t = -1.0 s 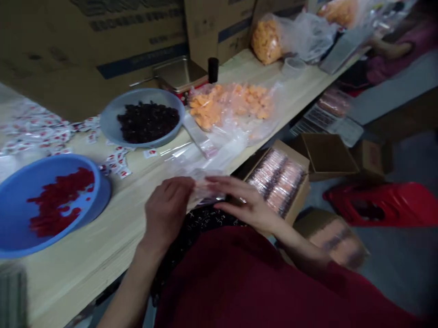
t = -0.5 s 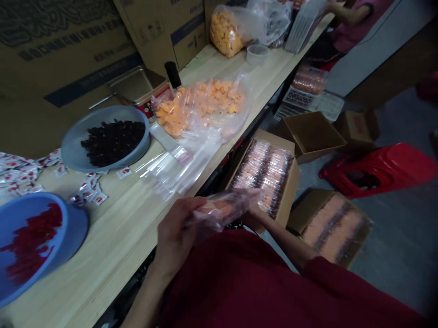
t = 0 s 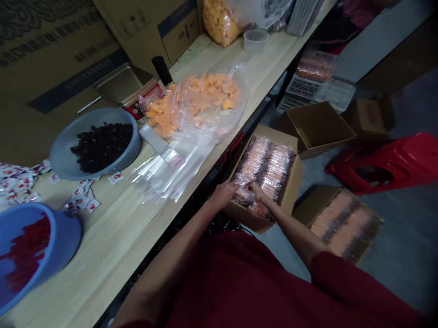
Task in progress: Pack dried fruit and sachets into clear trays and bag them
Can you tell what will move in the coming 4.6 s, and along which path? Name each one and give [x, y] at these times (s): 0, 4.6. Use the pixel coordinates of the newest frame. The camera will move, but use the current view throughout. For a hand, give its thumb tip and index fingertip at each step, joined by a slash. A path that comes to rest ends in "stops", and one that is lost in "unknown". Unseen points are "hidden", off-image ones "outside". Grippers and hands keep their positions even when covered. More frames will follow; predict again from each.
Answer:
left hand: [236, 192]/[238, 193] outside
right hand: [241, 185]/[242, 184] outside

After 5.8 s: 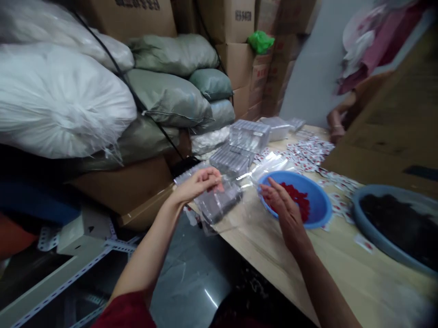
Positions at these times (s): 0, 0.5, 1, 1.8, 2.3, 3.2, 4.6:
clear three-compartment tray: [236, 189] [320, 281] [340, 280] stops
left hand: [224, 180]/[221, 181] [285, 192]/[287, 189] [287, 192]/[284, 192] [349, 280]/[347, 283] [286, 203]/[287, 199] [322, 223]/[324, 218] [321, 216]/[314, 213]
right hand: [271, 195]/[270, 179] [355, 296]/[360, 281] outside [359, 279]/[358, 283] outside [425, 292]/[422, 290] [393, 309]/[381, 302]

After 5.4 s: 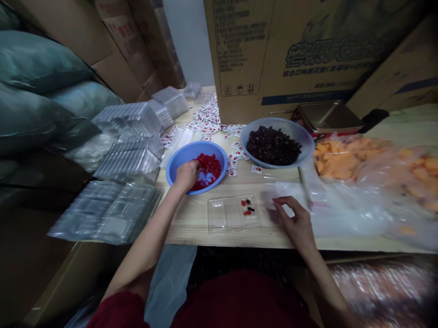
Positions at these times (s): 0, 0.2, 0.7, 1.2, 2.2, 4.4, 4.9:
red dried fruit piece: hidden [245, 214] [253, 220] stops
orange mango piece: hidden hidden hidden hidden hidden outside [246, 211]
orange mango piece: hidden hidden hidden hidden hidden outside [255, 226]
left hand: [202, 171]/[201, 171] [246, 211]/[243, 212] [253, 212]/[253, 216] [236, 178]/[239, 176] [238, 210]/[237, 212] unknown
right hand: [278, 204]/[274, 204] [272, 223]/[269, 221] [265, 227]/[260, 223] [254, 171]/[249, 168] [251, 218]/[250, 211] outside [250, 219]/[242, 211]

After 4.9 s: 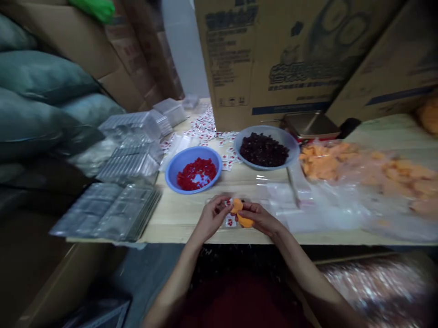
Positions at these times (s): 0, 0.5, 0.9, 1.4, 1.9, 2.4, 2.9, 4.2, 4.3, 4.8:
orange mango piece: [236, 206] [215, 207] stops
orange mango piece: [245, 220] [242, 211] [233, 218] [216, 216] stops
left hand: [232, 206]/[233, 200] [214, 205]/[219, 205] [226, 213]/[227, 206] [211, 215]/[212, 213] [231, 221]/[234, 202] [171, 212]/[170, 198] [139, 215]/[136, 218] unknown
right hand: [240, 214]/[234, 208] [240, 202]/[236, 200] [230, 219]/[224, 197] [219, 214]/[210, 209] [239, 194]/[225, 196] [260, 209]/[251, 205] [256, 217]/[252, 211] [249, 223]/[245, 216] [247, 223]/[244, 216] [245, 224]/[243, 217]

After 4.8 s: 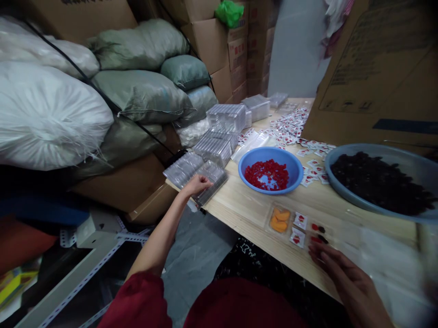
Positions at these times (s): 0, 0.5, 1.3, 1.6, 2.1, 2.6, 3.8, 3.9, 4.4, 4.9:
clear three-compartment tray: [298, 230] [298, 230] [298, 230] [298, 230] [298, 230] [298, 230] [298, 230] [298, 227] [296, 233] [304, 258]
red dried fruit piece: [315, 227] [315, 227] [315, 227] [315, 227] [315, 227] [315, 227] [315, 227] [314, 223] [315, 228] [323, 248]
dark dried fruit piece: [322, 230] [322, 230] [322, 230] [322, 230] [322, 230] [322, 230] [322, 230] [322, 226] [321, 231] [331, 252]
red dried fruit piece: [321, 250] [321, 250] [321, 250] [321, 250] [321, 250] [321, 250] [321, 250] [318, 246] [319, 252] [336, 285]
white and red sachet: [300, 220] [300, 220] [300, 220] [300, 220] [300, 220] [300, 220] [300, 220] [299, 218] [299, 223] [304, 244]
white and red sachet: [298, 238] [298, 238] [298, 238] [298, 238] [298, 238] [298, 238] [298, 238] [296, 235] [295, 241] [301, 270]
orange mango piece: [282, 215] [282, 215] [282, 215] [282, 215] [282, 215] [282, 215] [283, 213] [284, 213] [282, 215] [286, 240]
orange mango piece: [279, 225] [279, 225] [279, 225] [279, 225] [279, 225] [279, 225] [277, 222] [277, 222] [275, 230] [278, 255]
clear plastic lid: [209, 181] [209, 181] [209, 181] [209, 181] [209, 181] [209, 180] [297, 227] [298, 226] [299, 233] [309, 259]
left hand: [214, 185]/[209, 188] [212, 184]/[209, 188] [212, 184]/[209, 187] [213, 183]/[209, 187] [210, 184]/[209, 187] [207, 187]/[207, 188] [275, 209]/[269, 200] [276, 205]/[272, 198] [281, 218]/[272, 216] [289, 252]/[287, 238]
right hand: [323, 256]/[316, 245] [323, 261]/[316, 247] [321, 262]/[315, 249] [323, 264]/[315, 250] [323, 264]/[315, 251] [321, 265]/[313, 252] [333, 243]/[337, 233] [330, 239]/[334, 232] [325, 242]/[333, 230] [343, 268]/[340, 249]

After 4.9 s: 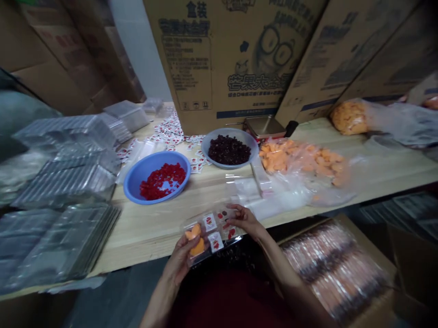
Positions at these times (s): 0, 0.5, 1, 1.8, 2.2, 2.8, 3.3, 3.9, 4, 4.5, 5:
clear three-compartment tray: [212, 233] [200, 219] [198, 219] [222, 213] [231, 218] [234, 221] [243, 219] [248, 218] [248, 218] [248, 214] [248, 222]
red dried fruit piece: [220, 215] [206, 203] [204, 203] [225, 199] hidden hidden hidden hidden hidden [250, 200] hidden
dark dried fruit piece: [224, 213] [210, 200] [208, 199] [228, 196] hidden hidden hidden hidden hidden [254, 197] hidden
red dried fruit piece: hidden [214, 209] [210, 209] [232, 205] hidden hidden hidden hidden hidden [259, 208] hidden
dark dried fruit piece: hidden [216, 204] [211, 204] [234, 200] hidden hidden hidden hidden hidden [261, 202] hidden
red dried fruit piece: [231, 233] [219, 215] [219, 214] [238, 211] hidden hidden hidden hidden hidden [267, 214] hidden
white and red sachet: [209, 222] [196, 210] [195, 211] [217, 206] [226, 210] [232, 211] [238, 210] [242, 209] [244, 208] [242, 205] [243, 212]
white and red sachet: [216, 242] [206, 227] [205, 227] [227, 220] [238, 225] [241, 229] [249, 227] [252, 225] [254, 225] [254, 220] [252, 229]
orange mango piece: [194, 231] [184, 224] [182, 224] [204, 216] [214, 222] [218, 222] [225, 222] [228, 219] [230, 219] [230, 216] [231, 221]
orange mango piece: [198, 248] [191, 238] [190, 237] [211, 228] [224, 236] [226, 236] [234, 235] [237, 233] [239, 232] [239, 229] [239, 236]
clear plastic lid: [212, 232] [201, 218] [198, 219] [222, 213] [231, 218] [234, 221] [243, 219] [248, 218] [248, 218] [248, 214] [248, 222]
clear plastic bag: [245, 190] [245, 190] [243, 191] [245, 193] [244, 196] [251, 197] [257, 198] [261, 197] [262, 196] [267, 200] [262, 199]
left hand: [200, 239]/[199, 228] [192, 230]/[190, 219] [189, 230]/[188, 219] [214, 219]/[209, 214] [224, 226]/[219, 221] [227, 228]/[222, 218] [233, 227]/[229, 220] [238, 224]/[232, 216] [238, 224]/[232, 216] [240, 220]/[233, 214] [240, 227]/[234, 217]
right hand: [227, 220]/[227, 207] [249, 207]/[254, 203] [247, 206]/[246, 206] [251, 207]/[253, 210] [246, 210]/[245, 213] [242, 204]/[239, 208] [267, 215]/[264, 216] [267, 219]/[267, 215] [268, 214]/[267, 212] [278, 219]/[275, 218] [260, 213]/[258, 210]

